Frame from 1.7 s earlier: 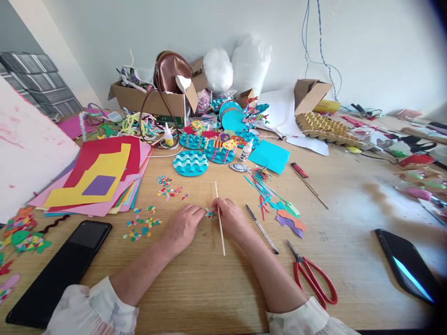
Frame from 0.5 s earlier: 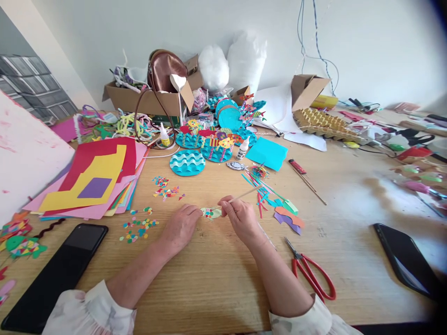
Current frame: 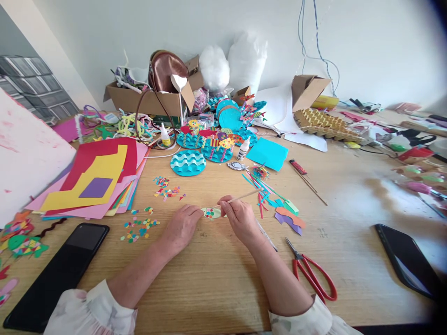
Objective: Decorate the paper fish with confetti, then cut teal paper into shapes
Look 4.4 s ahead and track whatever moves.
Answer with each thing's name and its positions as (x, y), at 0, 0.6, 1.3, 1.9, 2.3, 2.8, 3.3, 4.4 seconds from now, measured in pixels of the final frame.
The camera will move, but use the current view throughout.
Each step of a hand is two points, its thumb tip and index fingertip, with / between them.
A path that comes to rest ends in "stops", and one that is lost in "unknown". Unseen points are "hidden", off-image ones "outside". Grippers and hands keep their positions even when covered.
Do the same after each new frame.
thin wooden stick: (237, 198) (233, 199) (254, 201) (254, 200) (255, 201) (234, 219) (225, 222) (222, 216)
small paper confetti dot: hidden hidden hidden hidden (151, 216) (184, 200) (209, 208) (214, 212)
left hand: (197, 217)/(206, 217) (197, 217)/(205, 217) (149, 219)/(155, 221) (145, 219)/(149, 222) (144, 219)/(145, 222) (187, 205)/(183, 203) (207, 209)/(207, 210) (197, 214)/(204, 215)
right hand: (222, 201)/(222, 216) (220, 203)/(220, 217) (232, 201)/(228, 215) (233, 201)/(230, 217) (234, 201)/(231, 217) (217, 207)/(215, 206) (215, 210)/(210, 210) (222, 208)/(215, 206)

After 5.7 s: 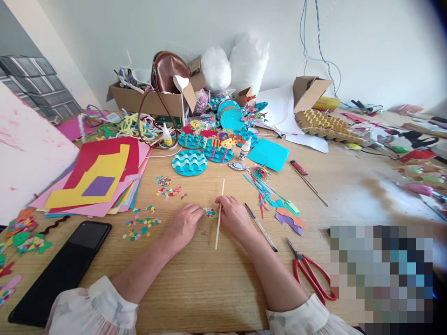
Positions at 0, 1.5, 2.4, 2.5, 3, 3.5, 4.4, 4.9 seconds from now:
thin wooden stick: (220, 214) (236, 198) (234, 198) (239, 200) (263, 205) (262, 203) stops
left hand: (198, 216)/(209, 214) (200, 216)/(207, 217) (200, 215)/(207, 217) (200, 216)/(207, 217) (160, 202)/(165, 200) (132, 231)/(139, 232) (153, 223)/(158, 224) (153, 222)/(153, 227)
right hand: (221, 205)/(214, 204) (224, 201)/(223, 213) (225, 202)/(224, 216) (230, 201)/(228, 214) (241, 199)/(232, 199) (239, 199)/(230, 202) stops

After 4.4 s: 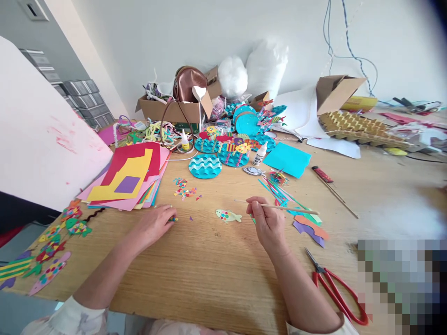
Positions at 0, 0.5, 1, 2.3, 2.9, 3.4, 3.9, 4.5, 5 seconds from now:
thin wooden stick: (275, 207) (275, 206) (255, 218) (238, 221) stops
small paper confetti dot: hidden (176, 217) (192, 213) (227, 210) (230, 211) stops
left hand: (170, 220)/(175, 221) (171, 219)/(171, 223) (193, 213)/(190, 212) (227, 214)/(227, 217) (228, 215)/(229, 220) stops
right hand: (253, 202)/(245, 205) (253, 202)/(245, 207) (244, 205)/(239, 205) (231, 213)/(228, 213) (234, 213)/(229, 212) (236, 213)/(232, 212) stops

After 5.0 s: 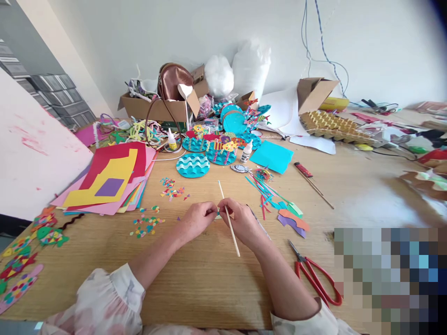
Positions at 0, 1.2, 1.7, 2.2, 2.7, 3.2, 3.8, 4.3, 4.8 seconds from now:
thin wooden stick: (228, 218) (228, 218) (226, 217) (226, 217) (226, 216) (227, 215) (245, 198) (243, 199) (240, 199)
left hand: (216, 212)/(220, 218) (200, 218)/(209, 216) stops
right hand: (224, 213)/(219, 212) (227, 211)/(220, 212) (226, 211)/(219, 211) (226, 211)/(219, 211) (226, 210)/(219, 210) (226, 207)/(220, 206) (232, 201)/(231, 215) stops

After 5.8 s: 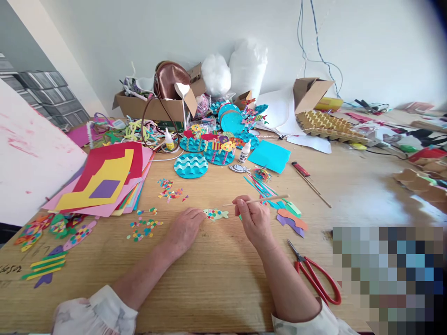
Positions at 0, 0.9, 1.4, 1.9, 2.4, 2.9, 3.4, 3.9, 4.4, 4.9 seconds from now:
thin wooden stick: (256, 201) (246, 214) (247, 214) (248, 215) (242, 218) (229, 221) stops
small paper confetti dot: hidden hidden hidden (146, 206) (179, 200) (210, 211) (212, 208) (214, 209) stops
left hand: (199, 219)/(208, 218) (133, 215)/(138, 216) (139, 211)/(143, 214) (141, 208)/(145, 213) (174, 209)/(179, 212) (210, 212)/(208, 209) (213, 213)/(215, 210) (215, 212)/(216, 209) (215, 211)/(215, 215) (216, 213)/(217, 218)
right hand: (239, 200)/(235, 213) (232, 202)/(226, 201) (234, 201)/(228, 201) (234, 202)/(228, 201) (227, 206)/(222, 204) (214, 213)/(212, 210) (216, 212)/(212, 211) (219, 211)/(215, 210) stops

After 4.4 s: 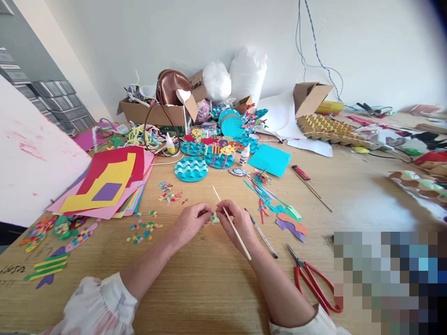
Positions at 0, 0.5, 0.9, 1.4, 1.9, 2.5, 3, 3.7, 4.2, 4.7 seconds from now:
thin wooden stick: (230, 221) (229, 223) (229, 223) (228, 224) (228, 224) (223, 226) (220, 225) (242, 202) (236, 204) (236, 204)
left hand: (213, 214)/(213, 218) (214, 216)/(215, 221) (214, 216)/(216, 222) (214, 217)/(217, 221) (199, 220)/(204, 224) (198, 220)/(206, 221) stops
right hand: (219, 213)/(217, 211) (219, 215)/(216, 213) (219, 215)/(215, 214) (219, 216)/(214, 215) (223, 216)/(217, 215) (220, 216)/(214, 216) (221, 216)/(214, 217) (231, 205)/(229, 220) (225, 208)/(225, 222) (225, 208)/(225, 222)

